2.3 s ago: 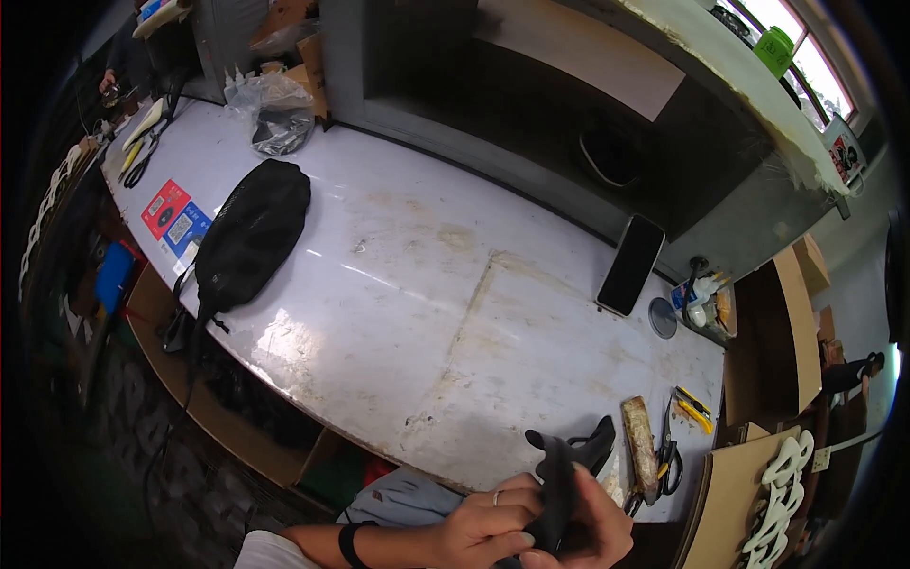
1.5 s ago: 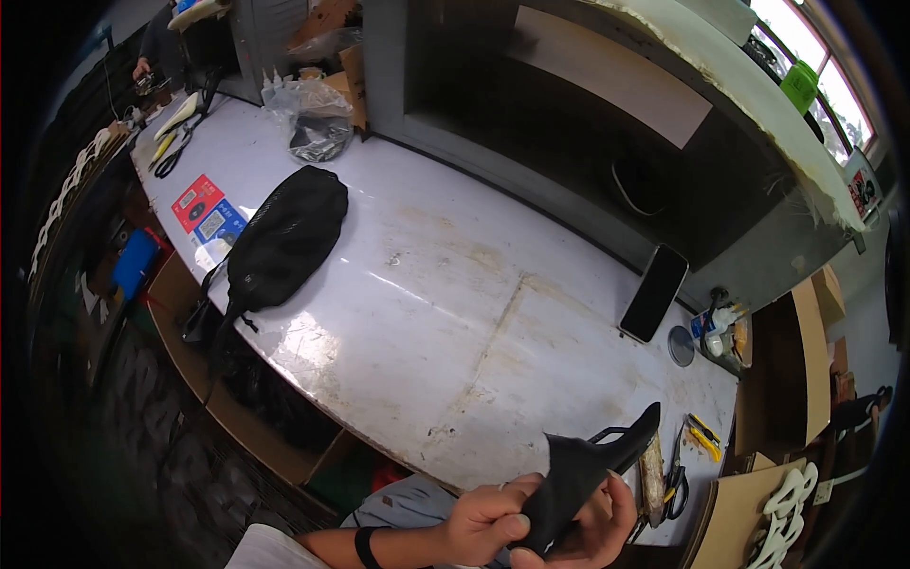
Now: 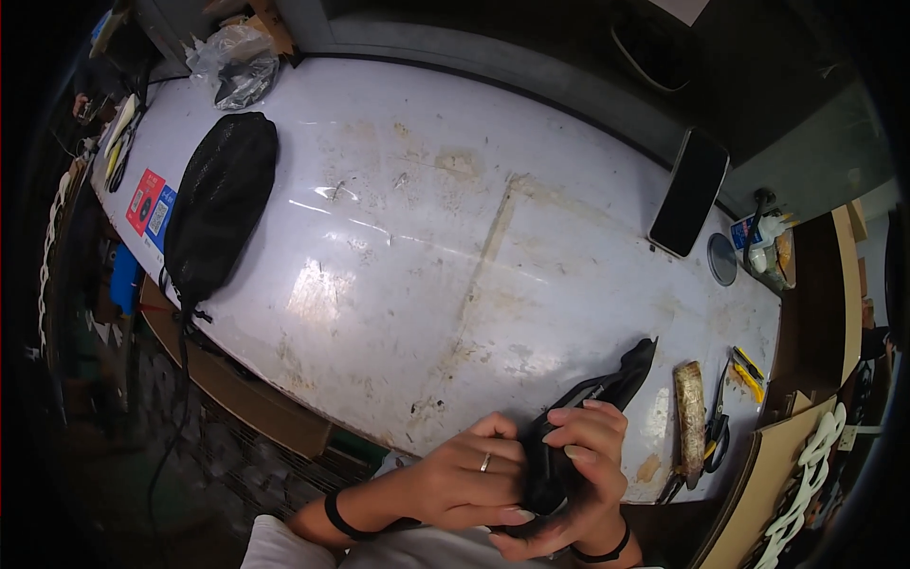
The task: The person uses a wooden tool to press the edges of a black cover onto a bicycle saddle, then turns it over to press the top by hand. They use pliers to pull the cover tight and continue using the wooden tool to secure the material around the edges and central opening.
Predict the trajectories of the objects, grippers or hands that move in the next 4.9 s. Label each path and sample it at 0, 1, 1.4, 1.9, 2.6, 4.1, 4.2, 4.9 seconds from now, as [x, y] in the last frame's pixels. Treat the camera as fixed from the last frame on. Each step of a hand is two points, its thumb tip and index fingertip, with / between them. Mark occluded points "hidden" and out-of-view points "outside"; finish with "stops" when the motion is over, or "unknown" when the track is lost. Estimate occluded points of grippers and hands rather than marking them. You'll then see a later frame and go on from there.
black bicycle saddle with cover: [576, 420] [584, 428] [585, 402] [610, 391] [638, 397] [644, 436] [643, 437] [645, 447]
left hand: [525, 519]/[503, 505] [529, 493]/[498, 487] [446, 486]/[454, 454] [478, 419]/[447, 418] [519, 421]/[485, 419] [581, 477]/[550, 489] [582, 481]/[552, 489] [564, 500]/[529, 504]
right hand: [483, 525]/[574, 443] [496, 520]/[580, 442] [468, 498]/[499, 425] [493, 494]/[534, 422] [515, 478]/[574, 386] [540, 509]/[657, 468] [540, 508]/[657, 470] [521, 530]/[620, 517]

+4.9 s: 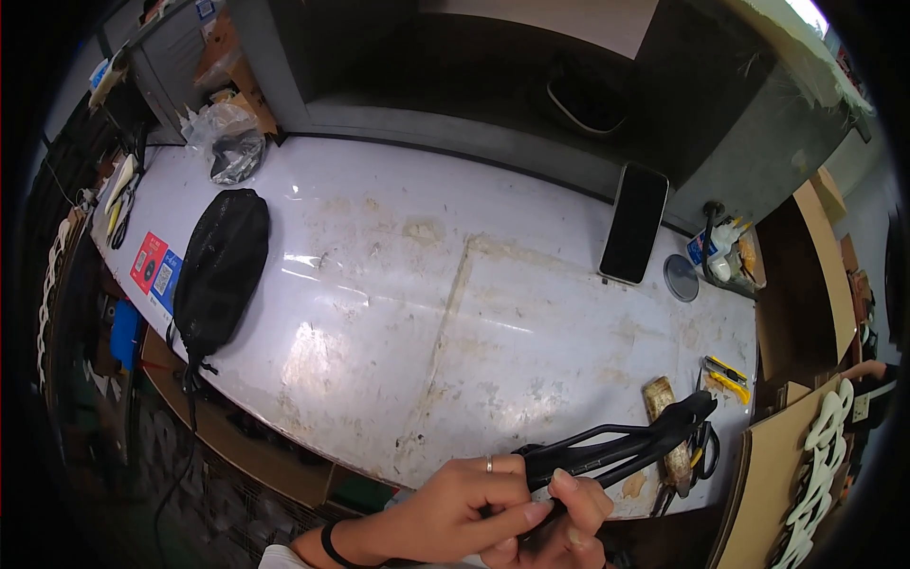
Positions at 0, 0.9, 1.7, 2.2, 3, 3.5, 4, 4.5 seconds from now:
black bicycle saddle with cover: [604, 455] [590, 454] [519, 431] [523, 459] [519, 449] [521, 453] stops
wooden pressing tool: [670, 440] [670, 440] [656, 418] outside [570, 554] [541, 547] hidden hidden
left hand: [536, 512]/[506, 520] [464, 440]/[483, 430] [501, 465]/[537, 407] [516, 515]/[540, 480] [525, 502]/[526, 492] [516, 508]/[532, 499] stops
right hand: [495, 540]/[576, 516] [540, 511]/[544, 491] [649, 442]/[669, 414] [554, 564]/[576, 549] outside outside outside outside

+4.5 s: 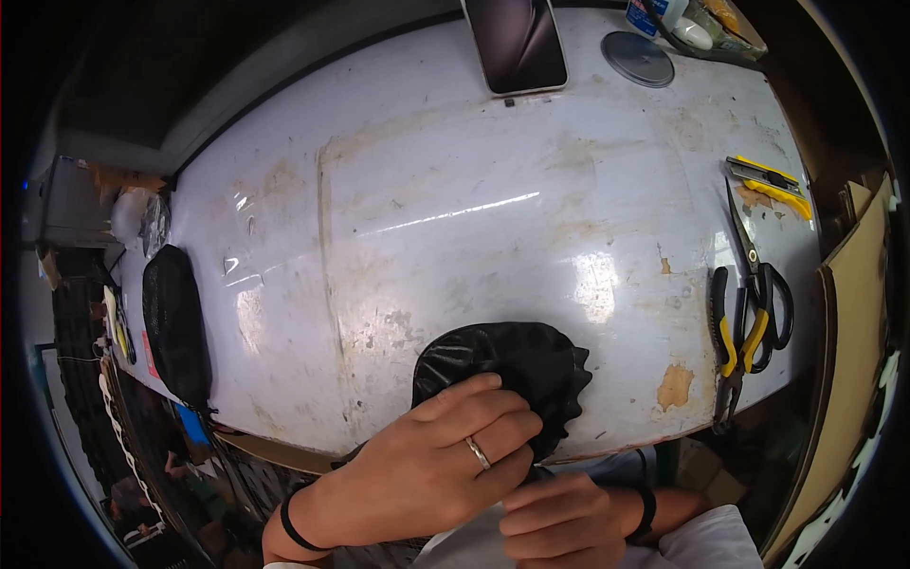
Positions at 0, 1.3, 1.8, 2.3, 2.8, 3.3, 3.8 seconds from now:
black bicycle saddle with cover: [481, 398] [482, 401] [466, 397] [440, 392] [442, 398] [452, 392] [455, 399]
wooden pressing tool: hidden [572, 534] [618, 565] [634, 557] [627, 554] [619, 540] [565, 554]
left hand: [497, 474]/[516, 457] [501, 473]/[515, 465] [529, 465]/[517, 456] [492, 464]/[478, 444] [499, 470]/[479, 455] [504, 461]/[485, 445] [510, 458]/[493, 458]
right hand: outside/[531, 557] outside/[549, 557] outside/[567, 567] [549, 557]/[573, 550] [541, 548]/[568, 542] [541, 540]/[569, 532] outside

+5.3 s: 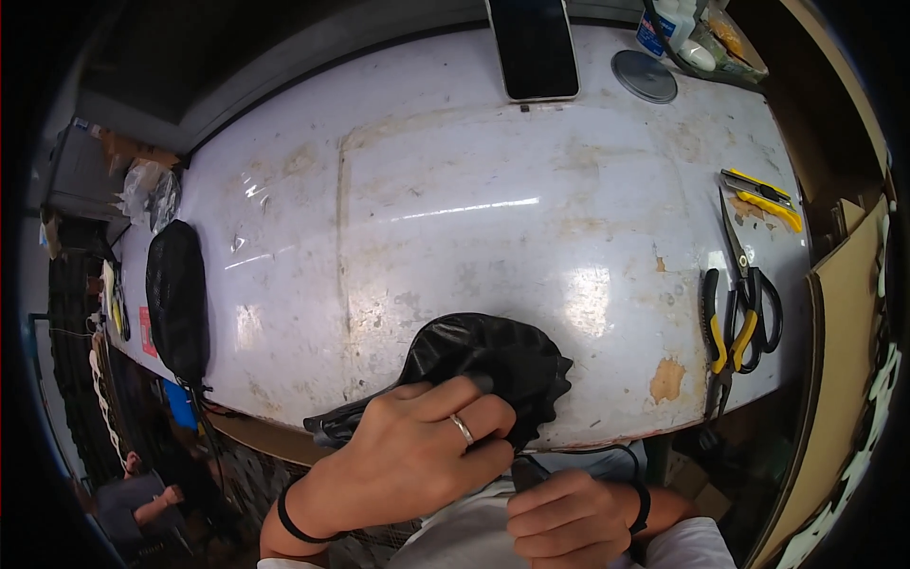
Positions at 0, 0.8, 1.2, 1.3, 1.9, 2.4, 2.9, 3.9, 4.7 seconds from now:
wooden pressing tool: [562, 519] [565, 505] [582, 513] [584, 515] [610, 515] [543, 526] [568, 515] [583, 506] [577, 524]
left hand: [482, 457]/[480, 458] [481, 459]/[484, 470] [498, 451]/[507, 436] [501, 454]/[515, 430] [500, 462]/[500, 447] [492, 454]/[482, 451] [482, 462]/[483, 463] [481, 465]/[477, 466] [496, 444]/[501, 440]
right hand: outside/[545, 553] outside/[551, 536] [541, 547]/[556, 532] [539, 551]/[553, 535] [544, 536]/[575, 512] outside/[537, 563] [528, 560]/[541, 536] [550, 549]/[554, 530] outside/[568, 568]

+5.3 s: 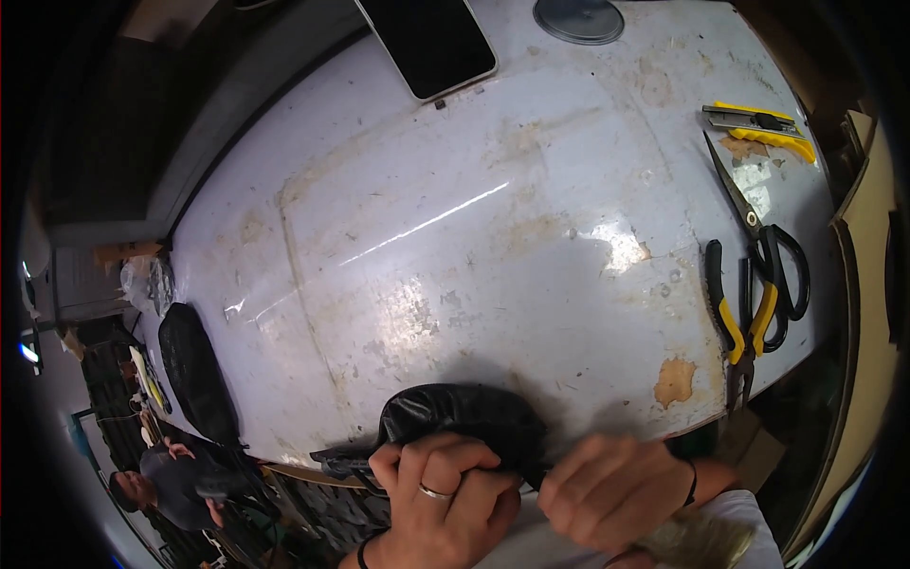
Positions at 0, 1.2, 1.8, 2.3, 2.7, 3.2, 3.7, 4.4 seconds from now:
black bicycle saddle with cover: [438, 434] [433, 435] [432, 428] [421, 442] [416, 433] [424, 430] [418, 435] [414, 439]
wooden pressing tool: [633, 519] [609, 530] [577, 547] [598, 553] [613, 541] [574, 537] [605, 532] [619, 527]
left hand: [506, 480]/[509, 480] [510, 488]/[509, 484] [448, 418]/[400, 384] [430, 420]/[388, 389] [514, 490]/[505, 469] [498, 470]/[496, 471] [499, 477]/[493, 486] [498, 476]/[491, 489]
right hand: [588, 567]/[594, 547] [574, 561]/[587, 545] outside outside/[572, 556] outside/[591, 547] outside outside/[586, 556] [558, 568]/[577, 551]

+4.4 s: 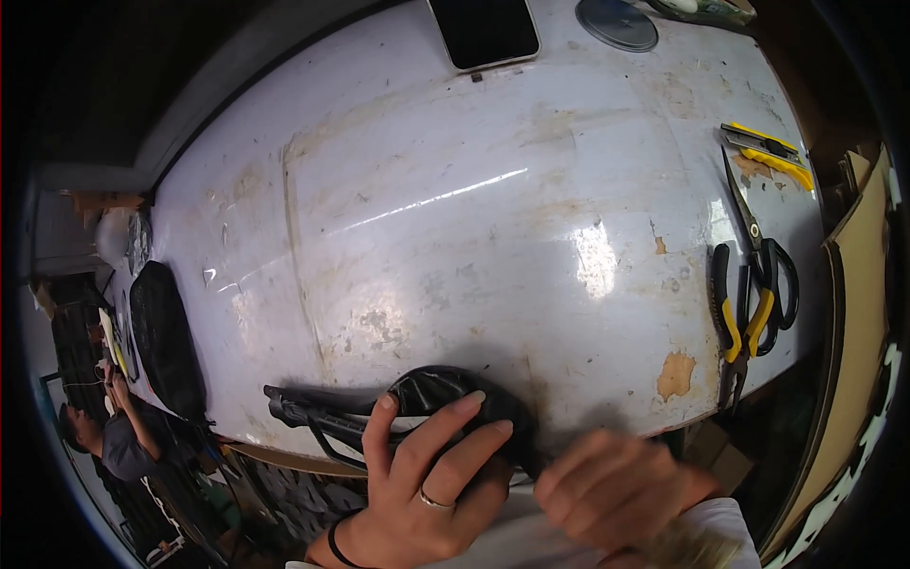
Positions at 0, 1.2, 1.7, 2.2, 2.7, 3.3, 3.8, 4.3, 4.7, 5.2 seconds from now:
black bicycle saddle with cover: [409, 420] [409, 422] [411, 406] [408, 387] [404, 384] [406, 388] [397, 396] [406, 383] [403, 386] [400, 391]
wooden pressing tool: [626, 515] [624, 515] [587, 522] [603, 527] [610, 523] [590, 524] [600, 509] [622, 522] [601, 517] [626, 507]
left hand: [497, 463]/[491, 476] [504, 461]/[504, 470] [498, 464]/[495, 469] [492, 461]/[495, 462] [500, 463]/[497, 450] [493, 451]/[495, 448] [505, 456]/[512, 458] [518, 451]/[498, 446] [501, 448]/[498, 446] [517, 454]/[512, 451]
right hand: [567, 559]/[581, 541] [604, 560]/[601, 536] outside/[586, 554] outside/[578, 543] [571, 563]/[583, 539] outside/[584, 553] outside/[607, 534] [582, 555]/[593, 536] outside/[596, 552] outside/[614, 532]

